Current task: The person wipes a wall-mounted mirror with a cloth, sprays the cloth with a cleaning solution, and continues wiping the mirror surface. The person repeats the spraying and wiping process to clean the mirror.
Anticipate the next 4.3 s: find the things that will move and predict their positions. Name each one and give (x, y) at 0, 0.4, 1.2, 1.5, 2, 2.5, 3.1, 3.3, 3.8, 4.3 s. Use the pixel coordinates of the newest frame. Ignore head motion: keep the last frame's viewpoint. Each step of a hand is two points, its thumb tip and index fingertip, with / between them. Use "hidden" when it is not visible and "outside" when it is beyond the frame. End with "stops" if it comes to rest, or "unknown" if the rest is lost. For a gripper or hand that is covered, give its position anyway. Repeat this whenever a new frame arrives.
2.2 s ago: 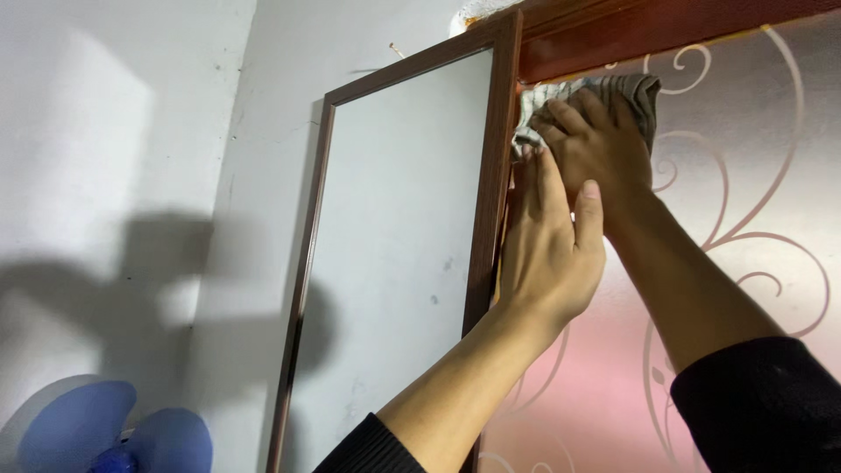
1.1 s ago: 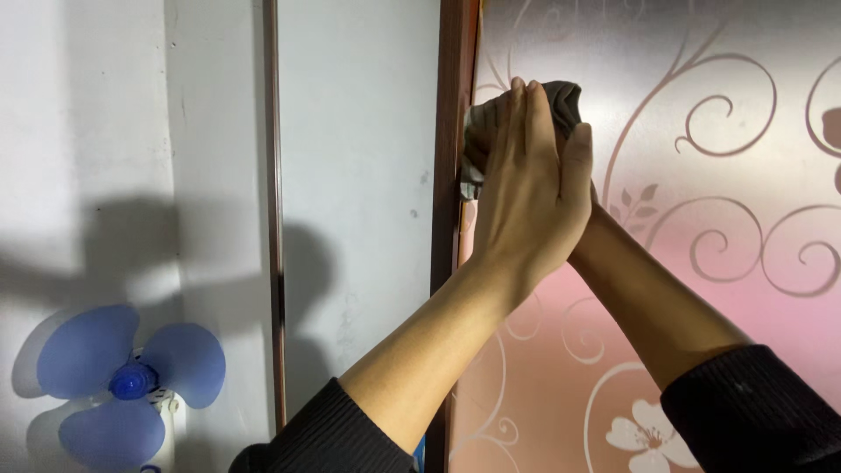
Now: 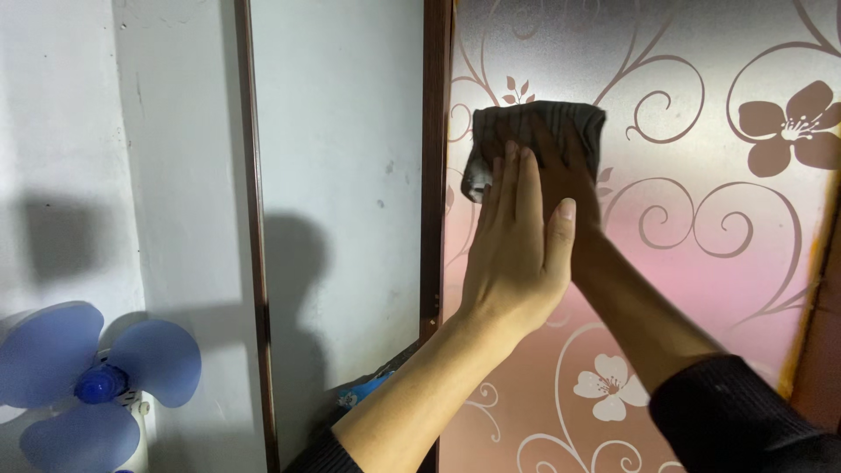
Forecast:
striped cleaning cloth: (536, 142) (579, 189) (756, 231) (693, 289) (586, 290) (491, 256) (484, 250) (491, 272) (550, 305) (609, 302)
left hand: (562, 208)/(521, 155) (583, 216)/(538, 168) (689, 274)/(640, 215) (646, 309)/(602, 251) (569, 319)/(522, 265) (510, 305)/(468, 263) (525, 309)/(481, 259) (522, 303)/(476, 254) (536, 304)/(492, 252) (593, 326)/(543, 264)
right hand: (563, 168)/(527, 144) (539, 234)/(545, 180) (678, 264)/(708, 203) (625, 319)/(631, 264) (545, 332)/(531, 276) (469, 311)/(451, 261) (452, 304)/(442, 253) (477, 324)/(461, 272) (506, 347)/(510, 294) (560, 346)/(556, 285)

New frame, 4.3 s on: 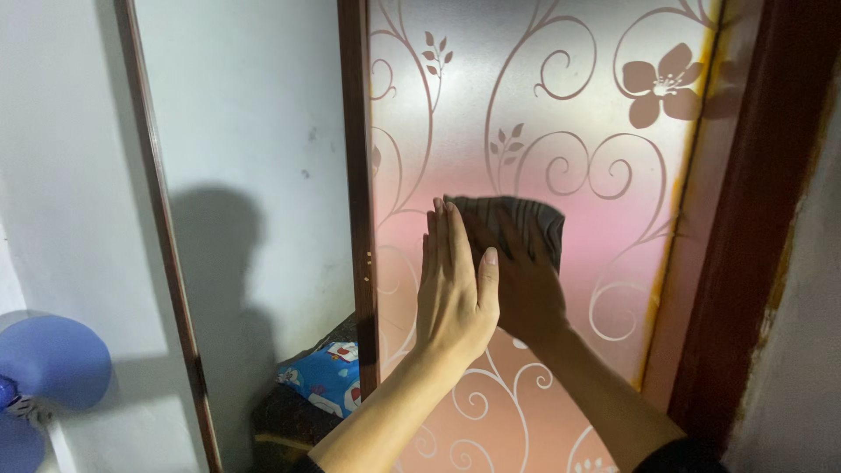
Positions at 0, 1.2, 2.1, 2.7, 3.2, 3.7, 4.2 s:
striped cleaning cloth: (510, 234) (603, 241) (638, 167) (615, 230) (617, 266) (611, 271) (544, 284)
left hand: (490, 254)/(449, 206) (579, 255)/(536, 204) (584, 244)/(545, 192) (584, 240)/(543, 189) (577, 250)/(536, 199) (555, 257)/(514, 204) (521, 264)/(482, 218)
right hand: (474, 276)/(466, 225) (551, 272)/(561, 219) (579, 189)/(640, 148) (562, 232)/(625, 202) (553, 285)/(602, 239) (552, 278)/(614, 236) (496, 311)/(509, 261)

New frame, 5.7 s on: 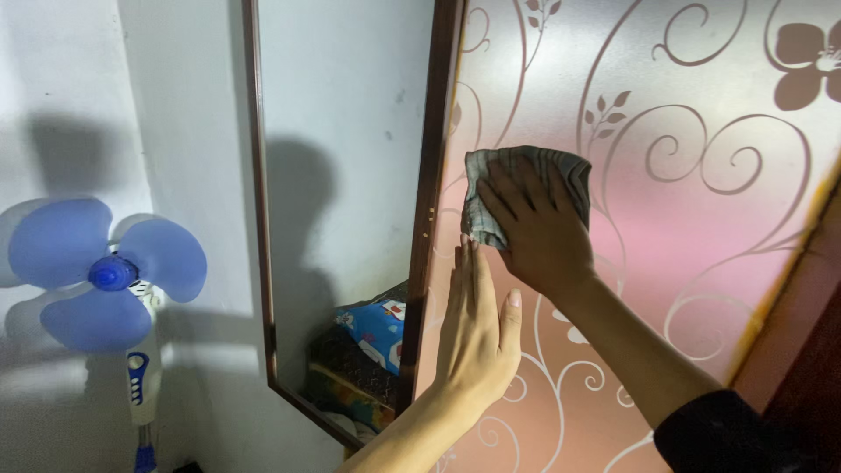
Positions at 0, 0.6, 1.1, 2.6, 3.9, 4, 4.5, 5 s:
striped cleaning cloth: (526, 192) (504, 182) (496, 186) (575, 366) (685, 333) (726, 280) (653, 323) (526, 306)
left hand: (512, 296)/(474, 247) (498, 312)/(454, 253) (484, 315)/(443, 252) (542, 326)/(512, 270) (618, 350)/(583, 288) (612, 347)/(579, 289) (558, 346)/(529, 290) (523, 344)/(492, 288)
right hand: (500, 236)/(487, 186) (470, 227)/(457, 176) (464, 237)/(448, 186) (539, 382)/(539, 332) (622, 354)/(668, 305) (650, 309)/(698, 253) (598, 347)/(627, 294) (499, 340)/(493, 292)

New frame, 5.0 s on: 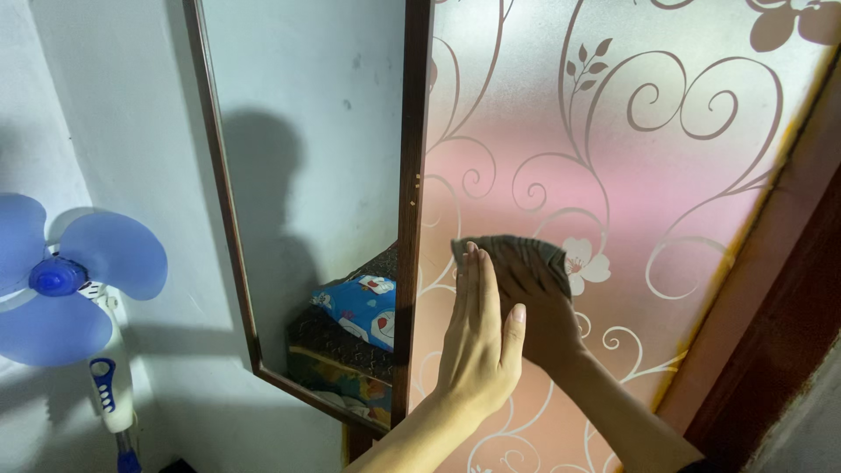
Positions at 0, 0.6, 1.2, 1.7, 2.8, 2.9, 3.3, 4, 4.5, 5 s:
striped cleaning cloth: (515, 271) (475, 280) (545, 347) (541, 463) outside outside outside hidden hidden hidden
left hand: (517, 308)/(481, 255) (510, 316)/(474, 261) (498, 338)/(529, 333) (493, 433)/(521, 423) outside outside unknown
right hand: (490, 306)/(481, 260) (460, 320)/(444, 273) (534, 392)/(519, 333) outside/(616, 413) outside outside outside outside outside outside

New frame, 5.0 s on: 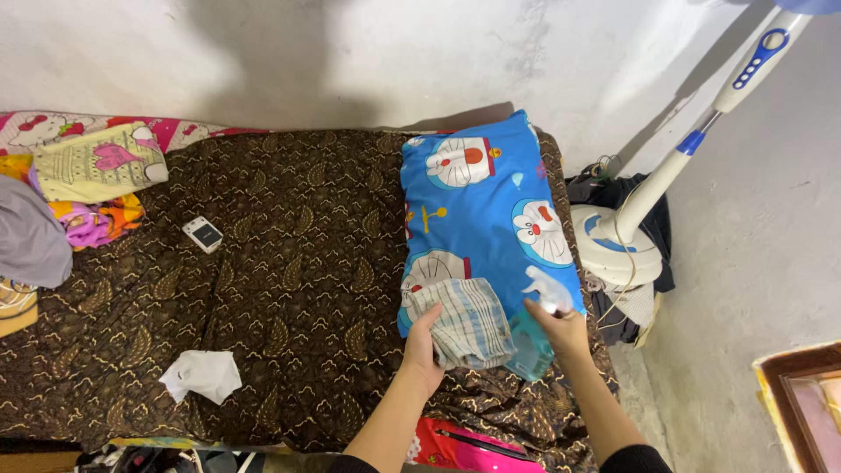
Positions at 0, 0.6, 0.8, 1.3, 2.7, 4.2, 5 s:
striped cleaning cloth: (463, 322) (546, 292) (589, 285) (677, 256) (630, 219) (520, 311) (642, 297)
teal spray bottle: (534, 336) (673, 379) (767, 383) outside outside (565, 313) (610, 359)
left hand: (438, 305)/(455, 304) (513, 271)/(520, 266) (556, 264)/(561, 260) (645, 231)/(652, 220) (599, 193)/(610, 189) (481, 294)/(501, 289) (602, 266)/(613, 263)
right hand: (528, 305)/(532, 307) (676, 307)/(652, 284) (715, 312)/(694, 283) outside/(807, 259) (763, 295)/(730, 263) (545, 295)/(543, 275) (720, 276)/(645, 283)

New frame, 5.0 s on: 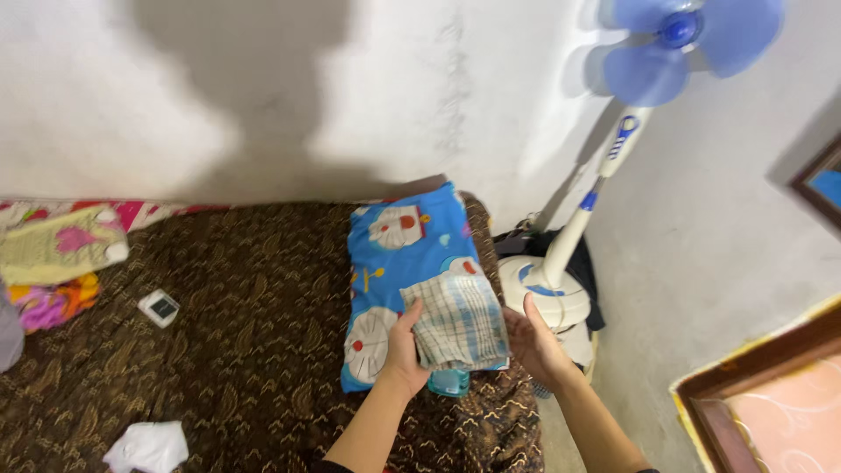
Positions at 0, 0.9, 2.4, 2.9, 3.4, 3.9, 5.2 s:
striped cleaning cloth: (457, 321) outside outside outside outside outside outside
left hand: (419, 300)/(440, 296) outside outside outside outside outside outside
right hand: (532, 297)/(491, 309) outside outside outside outside outside outside

